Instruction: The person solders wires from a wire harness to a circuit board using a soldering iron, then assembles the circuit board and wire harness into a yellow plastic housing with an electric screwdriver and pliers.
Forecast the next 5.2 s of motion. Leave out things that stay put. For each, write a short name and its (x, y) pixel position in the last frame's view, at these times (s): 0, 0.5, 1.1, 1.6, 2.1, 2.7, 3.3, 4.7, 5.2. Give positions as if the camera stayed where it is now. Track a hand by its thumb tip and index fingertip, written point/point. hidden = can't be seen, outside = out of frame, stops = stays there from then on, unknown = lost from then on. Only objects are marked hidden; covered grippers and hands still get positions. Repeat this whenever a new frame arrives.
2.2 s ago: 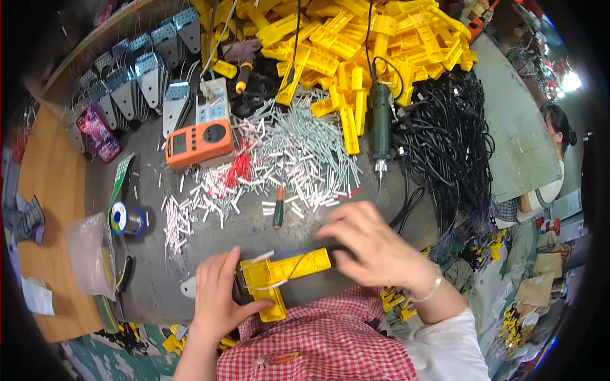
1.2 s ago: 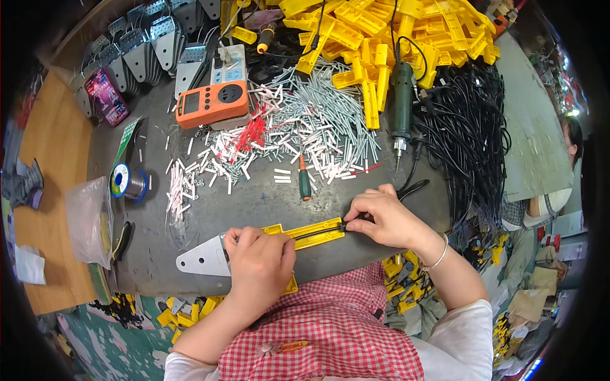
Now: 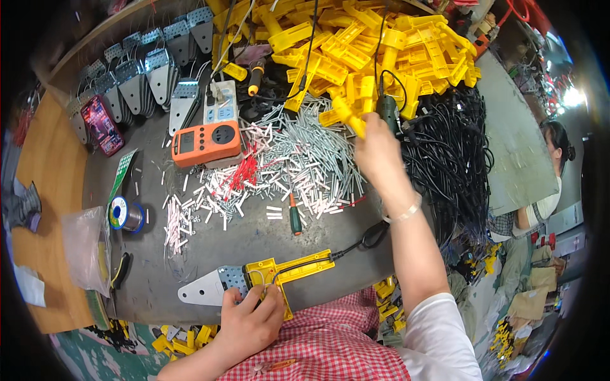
yellow housing half with metal heating plate: (259, 276) (262, 274) (242, 280) (244, 285) (229, 285) (240, 288) stops
yellow housing cover: (349, 115) (355, 226) (278, 284) (276, 284) (310, 265) (274, 282) stops
black power cord: (372, 235) (393, 214) (374, 230) stops
left hand: (275, 310)/(278, 299) (277, 309)/(280, 297) (254, 322)/(256, 310) (266, 290)/(255, 260) (326, 288)/(296, 230) (234, 224)/(231, 223) (226, 225)/(221, 222) (260, 201)/(268, 193) (263, 199)/(267, 191)
right hand: (365, 139)/(373, 123) (345, 230)/(353, 196) (303, 283)/(295, 263) (286, 255)/(307, 255) (296, 216)/(303, 210) (286, 193)/(288, 188) (263, 262)/(261, 257) (308, 328)/(293, 319) (328, 275)/(326, 268)

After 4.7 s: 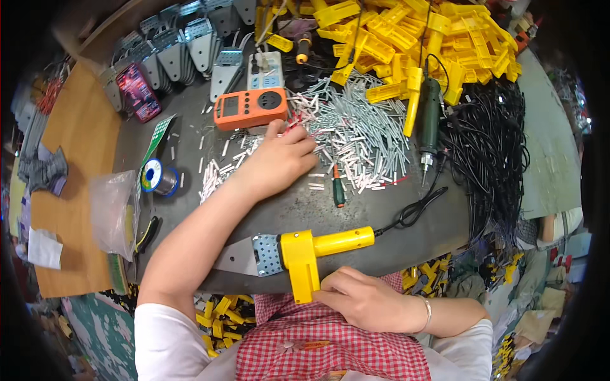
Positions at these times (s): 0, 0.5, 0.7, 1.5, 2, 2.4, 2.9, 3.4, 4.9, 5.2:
yellow housing half with metal heating plate: (271, 254) (270, 255) (270, 255) (258, 239) (261, 249) (260, 248) (275, 258) (247, 249) (264, 249) (264, 248)
yellow housing cover: (305, 257) (305, 256) (305, 256) (310, 282) (318, 283) (315, 281) (309, 254) (311, 280) (319, 288) (317, 288)
dark green electric screwdriver: (429, 119) (429, 119) (429, 119) (429, 119) (429, 119) (429, 119) (429, 119) (429, 119) (453, 221) (445, 145)
left hand: (303, 172)/(312, 164) (306, 170)/(310, 162) (301, 172)/(303, 164) (348, 250)/(360, 234) (337, 252)/(356, 219) (343, 248)/(350, 215) (323, 182)/(324, 169) (333, 239)/(332, 229) (351, 246)/(350, 221) (350, 246)/(349, 219)
right hand: (335, 306)/(322, 295) (362, 254)/(362, 246) (364, 252)/(363, 246) (367, 246)/(369, 240) (378, 181)/(374, 173) (368, 147)/(375, 144) (362, 173)/(357, 161) (333, 254)/(334, 250) (381, 237)/(400, 190) (412, 158)/(424, 129)

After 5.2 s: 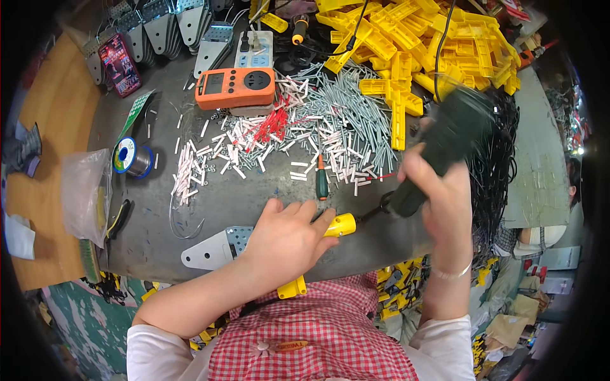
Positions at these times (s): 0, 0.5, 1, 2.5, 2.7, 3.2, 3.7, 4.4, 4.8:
yellow housing half with metal heating plate: (238, 240) (247, 261) (245, 265) (238, 245) (240, 245) (241, 247) (243, 245) (263, 239) (279, 219)
yellow housing cover: (294, 284) (283, 255) (280, 265) (295, 290) (296, 290) (299, 293) (300, 291) (294, 242) (307, 231)
black power cord: (383, 205) (383, 205) (383, 205) (383, 205) (383, 205) (383, 205) (383, 205) (401, 188) (405, 209)
dark green electric screwdriver: (440, 148) (405, 132) (451, 197) (444, 227) (441, 225) (437, 223) (439, 246) (402, 325) (400, 352)
left hand: (330, 242)/(330, 214) (336, 181)/(335, 177) (337, 231)/(334, 224) (331, 244)/(333, 213) (332, 244)/(334, 213) (332, 243)/(330, 214) (331, 243)/(333, 216) (274, 248)/(258, 219) (296, 231)/(292, 202)
right hand: (406, 157)/(420, 128) (403, 155)/(415, 138) (409, 209)/(428, 171) (351, 238)/(374, 199) (346, 235)/(364, 200) (349, 232)/(371, 191) (359, 239)/(390, 218) (308, 319)/(319, 305) (293, 352)/(293, 338)

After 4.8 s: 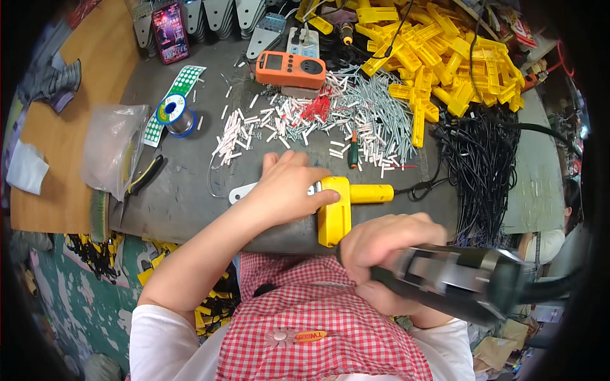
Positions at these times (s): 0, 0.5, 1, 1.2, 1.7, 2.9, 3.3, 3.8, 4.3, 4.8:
yellow housing half with metal heating plate: (313, 190) (291, 200) (305, 199) (237, 206) (240, 216) (291, 209) stops
yellow housing cover: (337, 204) (321, 201) (325, 221) (326, 224) (330, 223) (323, 216) stops
black power cord: (424, 188) (409, 143) hidden hidden hidden hidden hidden hidden hidden hidden
dark green electric screwdriver: (443, 281) (410, 263) (411, 166) (410, 169) (393, 132) (409, 185) (411, 186) (414, 189) (412, 189) (426, 185)
left hand: (331, 200)/(327, 175) (311, 207)/(301, 179) (322, 214)/(320, 191) (322, 215)/(317, 194) (322, 216)/(315, 194) (245, 161)/(247, 152) (250, 173)/(251, 165) (252, 156)/(253, 151) (280, 170)/(275, 148) (251, 151)/(248, 143)
right hand: (348, 287)/(359, 260) (327, 280)/(318, 251) (329, 191)/(336, 154) (322, 192)/(330, 161) (333, 172)/(333, 121) (435, 169)/(426, 158) (435, 174)/(429, 163) (437, 175)/(430, 164) (435, 176)/(429, 166) (451, 170)/(445, 162)

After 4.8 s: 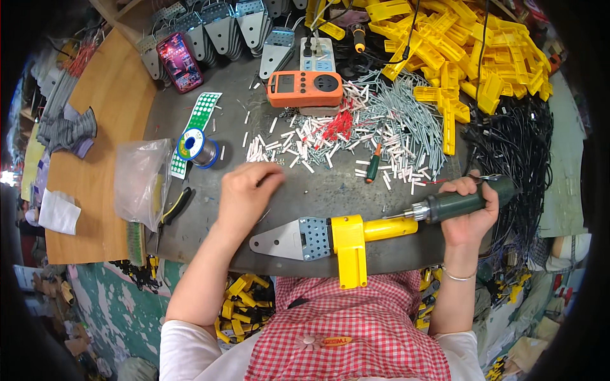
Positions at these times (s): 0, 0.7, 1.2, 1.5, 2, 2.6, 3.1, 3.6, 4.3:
dark green electric screwdriver: (459, 202) (443, 207) (443, 201) (443, 199) (444, 196) (439, 197) (437, 197) (440, 195) (446, 195)
left hand: (278, 178)/(274, 171) (309, 193)/(310, 187) (306, 233)/(309, 230) (310, 232)/(308, 228) (307, 231)/(305, 228) (311, 234)/(307, 231) (313, 236)/(308, 231) (316, 234)/(311, 228) (321, 236)/(316, 228)
right hand: (485, 184)/(479, 175) (465, 190)/(458, 181) (468, 186)/(461, 173) (468, 182)/(460, 169) (468, 178)/(460, 166) (463, 179)/(455, 166) (465, 182)/(456, 166) (468, 180)/(456, 163) (471, 181)/(460, 163)

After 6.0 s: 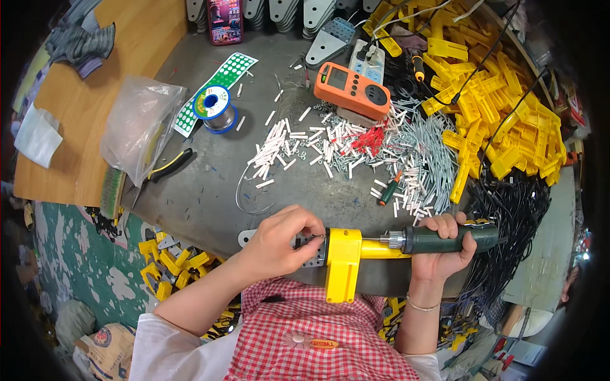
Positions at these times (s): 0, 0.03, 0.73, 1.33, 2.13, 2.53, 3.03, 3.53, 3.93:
yellow housing half with metal heating plate: (320, 249) (320, 248) (313, 246) (313, 246) (310, 238) stops
dark green electric screwdriver: (442, 239) (442, 239) (442, 258) (438, 259) (435, 257) (436, 259) stops
left hand: (317, 242)/(313, 234) (317, 241)/(314, 234) (302, 164)/(304, 160) (278, 168)/(284, 160) (299, 256)/(305, 255) (305, 261)/(308, 258) (307, 263)/(308, 257) (303, 263)/(304, 261) (304, 262)/(302, 258)
right hand: (469, 235)/(465, 216) (470, 236)/(465, 216) (470, 259)/(466, 235) (463, 260)/(461, 233) (461, 257)/(458, 232) (464, 260)/(461, 235) (461, 260)/(459, 237) stops

